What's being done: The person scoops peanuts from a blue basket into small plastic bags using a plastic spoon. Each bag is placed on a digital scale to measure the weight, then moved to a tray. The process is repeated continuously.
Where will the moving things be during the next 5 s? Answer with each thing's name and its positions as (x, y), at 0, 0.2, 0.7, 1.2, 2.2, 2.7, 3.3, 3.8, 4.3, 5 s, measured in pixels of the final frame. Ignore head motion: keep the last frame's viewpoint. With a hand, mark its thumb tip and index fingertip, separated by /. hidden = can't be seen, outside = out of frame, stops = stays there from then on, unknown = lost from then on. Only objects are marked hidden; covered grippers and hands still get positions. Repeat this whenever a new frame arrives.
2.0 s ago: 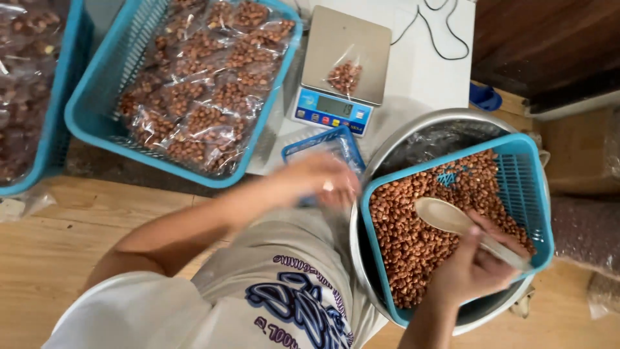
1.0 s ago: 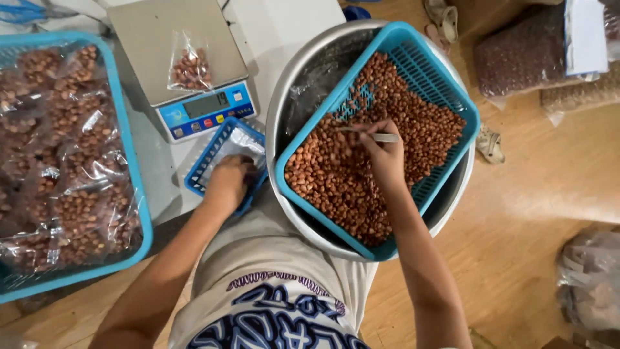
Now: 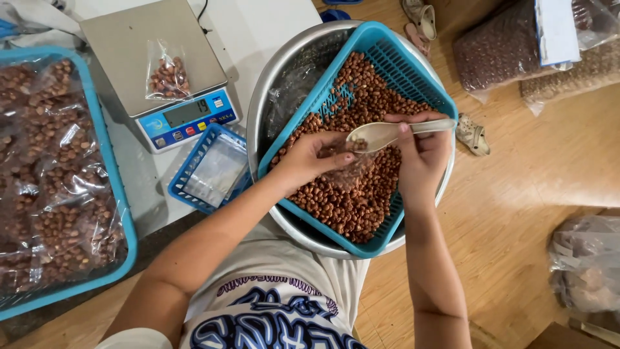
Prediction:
plastic spoon: (395, 133) (395, 132) (384, 155) (389, 159) (348, 136) (399, 126) (408, 138) (375, 154) (347, 142) (335, 156)
small clear peanut bag: (168, 76) (168, 76) (168, 76) outside hidden hidden hidden hidden hidden hidden
small clear peanut bag: (347, 167) (329, 167) (178, 74) (173, 79) (173, 79) (173, 79) (173, 79) (136, 42) (265, 154) (315, 206)
small clear peanut bag: hidden hidden hidden hidden (227, 163) (331, 142) (300, 125) (174, 71) stops
left hand: (353, 158)/(355, 138) (338, 159)/(337, 143) (163, 59)/(165, 61) outside (225, 167)/(230, 162) (324, 145)/(321, 132) (299, 113)/(300, 102) (138, 36)/(129, 23) (247, 126)/(263, 123) (322, 198)/(331, 180)
right hand: (404, 124)/(412, 123) (405, 124)/(411, 122) (391, 150)/(399, 149) (393, 153)/(400, 152) (343, 134)/(348, 133) (401, 119)/(416, 113) (417, 133)/(421, 136) (381, 150)/(389, 150) (355, 134)/(365, 137) (342, 146)/(350, 147)

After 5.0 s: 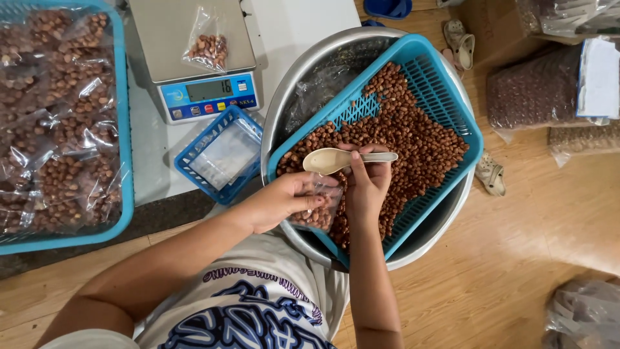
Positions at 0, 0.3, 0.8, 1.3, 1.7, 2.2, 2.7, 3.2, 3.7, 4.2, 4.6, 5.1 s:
plastic spoon: (347, 159) (343, 159) (386, 153) (362, 159) (400, 160) (401, 177) (386, 181) (346, 191) (371, 203) (382, 199) (376, 159) (403, 155)
small clear peanut bag: (316, 206) (315, 209) (212, 46) (201, 44) (201, 44) (201, 44) (170, 9) (273, 221) (51, 112) hidden hidden hidden
small clear peanut bag: (206, 47) (206, 47) (202, 32) (196, 12) (305, 194) (235, 78) (207, 53) stops
small clear peanut bag: hidden hidden hidden hidden hidden hidden hidden hidden hidden hidden (235, 143) (347, 153)
left hand: (325, 199)/(338, 183) (316, 187)/(327, 185) (209, 35)/(215, 36) outside (309, 182)/(324, 162) (232, 56)/(242, 63) (181, 6)/outside (293, 207)/(308, 181) (99, 130)/(85, 103) (241, 157)/(250, 141) (228, 124)/(228, 123) (341, 147)/(342, 140)
right hand: (356, 150)/(364, 153) (351, 150)/(360, 152) (386, 151)/(394, 149) (367, 152)/(375, 151) (400, 158)/(410, 165) (410, 171)/(412, 175) (393, 177)/(400, 177) (355, 191)/(361, 189) (381, 199)/(387, 201) (380, 188)/(388, 187) (377, 154)/(380, 153) (409, 150)/(417, 147)

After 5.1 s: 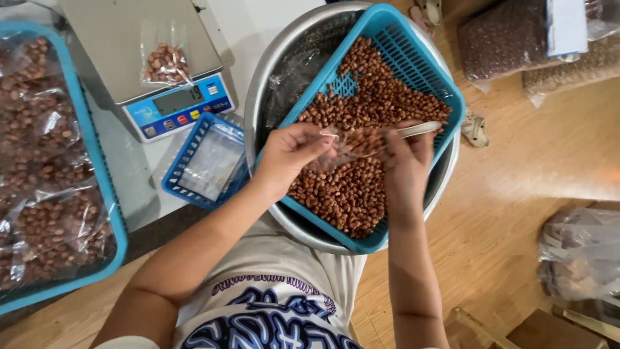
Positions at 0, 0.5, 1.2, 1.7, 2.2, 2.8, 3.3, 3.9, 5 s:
plastic spoon: (389, 137) (395, 130) (388, 152) (393, 163) (413, 171) (345, 138) (376, 125) (402, 125) (402, 134)
small clear peanut bag: (166, 61) (166, 61) (97, 49) (18, 35) hidden hidden hidden hidden hidden
small clear peanut bag: (334, 147) (348, 154) (174, 66) (163, 52) (163, 52) (163, 52) (163, 52) (163, 52) (258, 143)
small clear peanut bag: hidden hidden hidden hidden hidden (219, 149) (300, 136) (345, 164) (158, 51)
left hand: (327, 143)/(327, 135) (353, 146)/(353, 123) (158, 42)/(164, 36) outside (162, 135)/(162, 125) (211, 137)/(215, 136) (292, 139)/(291, 122) (352, 150)/(354, 133) (248, 124)/(263, 129)
right hand: (395, 131)/(403, 126) (403, 121)/(411, 121) (394, 148)/(402, 145) (397, 159)/(406, 155) (419, 169)/(424, 167) (348, 135)/(348, 125) (382, 121)/(392, 117) (408, 118)/(419, 117) (403, 130)/(421, 128)

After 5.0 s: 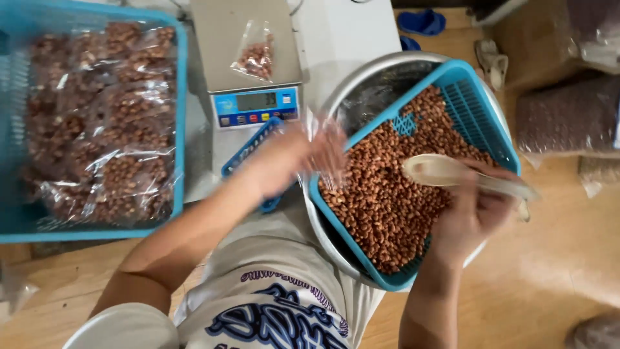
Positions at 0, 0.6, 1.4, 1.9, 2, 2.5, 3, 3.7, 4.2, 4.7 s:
plastic spoon: (463, 175) (440, 174) (402, 186) (450, 174) (482, 172) (457, 172) (403, 174) (461, 170) (445, 176) (421, 193)
small clear peanut bag: (326, 150) (113, 49) hidden hidden hidden hidden hidden hidden hidden hidden
small clear peanut bag: (255, 56) (255, 56) (255, 56) (255, 56) (255, 56) (255, 56) (255, 56) (255, 56) (255, 56) (230, 24)
small clear peanut bag: hidden hidden (274, 156) (364, 176) (383, 175) (394, 178) (380, 164) (383, 176) (350, 132) (255, 60)
left hand: (324, 131)/(334, 140) (131, 59)/(136, 46) (273, 178)/(282, 171) (368, 158)/(370, 147) (386, 171)/(390, 157) (401, 161)/(410, 155) (395, 163)/(393, 154) (386, 186)/(393, 164) (358, 126)/(354, 124) (227, 20)/outside
right hand: (465, 172)/(484, 174) (447, 168)/(457, 173) (403, 182)/(409, 182) (463, 171)/(475, 166) (493, 167)/(510, 164) (468, 169)/(473, 167) (399, 169)/(412, 159) (467, 163)/(483, 166) (452, 175)/(460, 180) (431, 190)/(441, 192)

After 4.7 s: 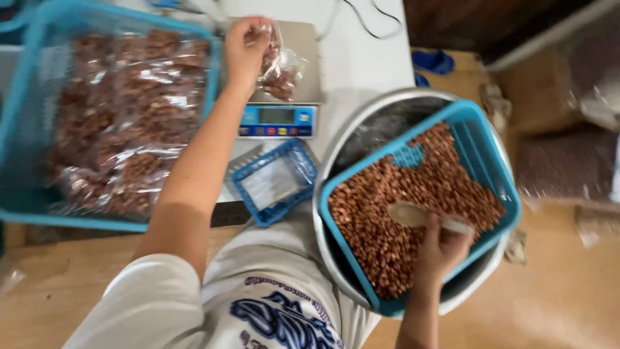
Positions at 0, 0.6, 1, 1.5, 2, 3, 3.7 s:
plastic spoon: (428, 219) (403, 253) (416, 216) (404, 256) (410, 181) (456, 212) (421, 217)
small clear peanut bag: (266, 44) (130, 88) hidden hidden hidden hidden hidden
small clear peanut bag: (281, 78) (281, 78) (281, 78) (281, 78) (281, 78) (281, 78) (277, 49)
small clear peanut bag: hidden hidden hidden (295, 171) (309, 166) (395, 169) (295, 81)
left hand: (263, 40)/(266, 21) (138, 86)/(133, 80) (262, 124)/(268, 112) (291, 191)/(301, 184) (311, 151)/(311, 148) (393, 160)/(389, 150) (272, 33)/(266, 21)
right hand: (438, 217)/(448, 220) (416, 252)/(418, 248) (424, 213)/(424, 217) (407, 244)/(411, 247) (411, 174)/(411, 176) (458, 212)/(462, 214) (431, 215)/(438, 215)

